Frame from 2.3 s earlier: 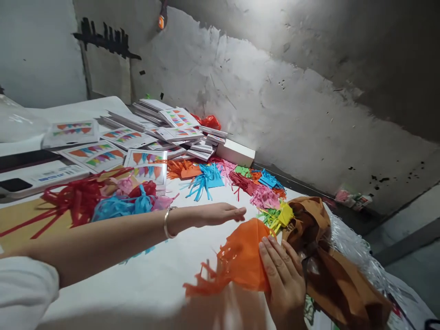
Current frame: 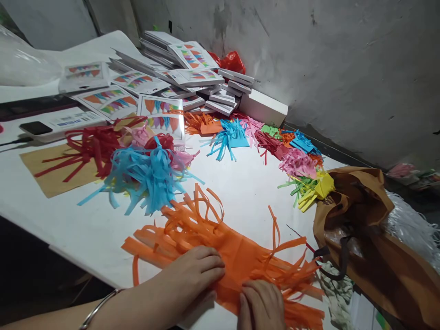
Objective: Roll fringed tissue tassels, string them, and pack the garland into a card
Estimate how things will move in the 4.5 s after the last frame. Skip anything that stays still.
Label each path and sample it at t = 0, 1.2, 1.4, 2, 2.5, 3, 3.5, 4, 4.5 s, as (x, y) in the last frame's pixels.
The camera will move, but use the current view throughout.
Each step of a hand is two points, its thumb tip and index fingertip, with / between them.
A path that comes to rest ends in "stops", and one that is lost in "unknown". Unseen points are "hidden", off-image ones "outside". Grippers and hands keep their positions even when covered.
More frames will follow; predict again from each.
orange fringed tissue tassel: (234, 289) (237, 253) (233, 255) (236, 253) (235, 253) (225, 252) (233, 259) (237, 257) (237, 262)
left hand: (215, 283)/(230, 283) (228, 241)/(233, 242) (225, 257)/(223, 265) (221, 237)/(216, 246) (222, 279)/(217, 280) (203, 249)/(210, 249) (223, 256)/(218, 262) (225, 241)/(222, 246) (222, 249)/(220, 255)
right hand: (248, 294)/(241, 290) (248, 267)/(240, 256) (242, 270)/(235, 257) (258, 250)/(253, 260) (245, 257)/(234, 256) (245, 261)/(237, 256) (249, 267)/(238, 268) (255, 256)/(251, 263) (252, 265)/(248, 270)

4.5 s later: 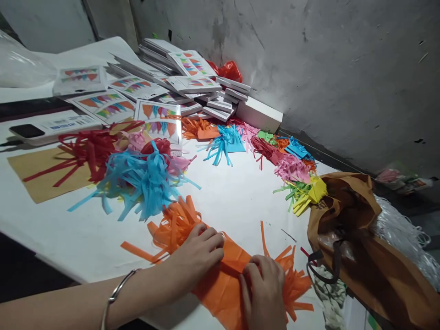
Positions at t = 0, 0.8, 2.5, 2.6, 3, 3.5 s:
left hand: (217, 255)/(215, 261) (218, 250)/(217, 254) (229, 262)/(222, 269) unknown
right hand: (248, 271)/(243, 276) (247, 265)/(238, 265) (247, 268)/(237, 269) (245, 269)/(234, 269) stops

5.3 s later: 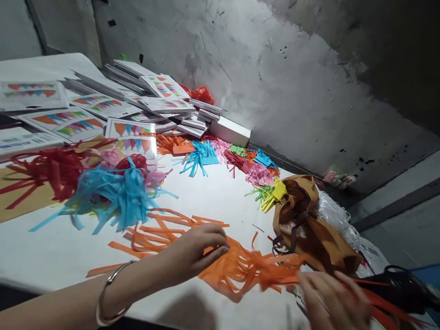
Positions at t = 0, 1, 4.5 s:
orange fringed tissue tassel: (272, 273) (242, 281) (206, 261)
left hand: (225, 246)/(229, 254) (252, 280)/(247, 288) (205, 247)/(200, 254)
right hand: (315, 299)/(299, 278) (244, 285)/(245, 270) (211, 268)/(207, 267)

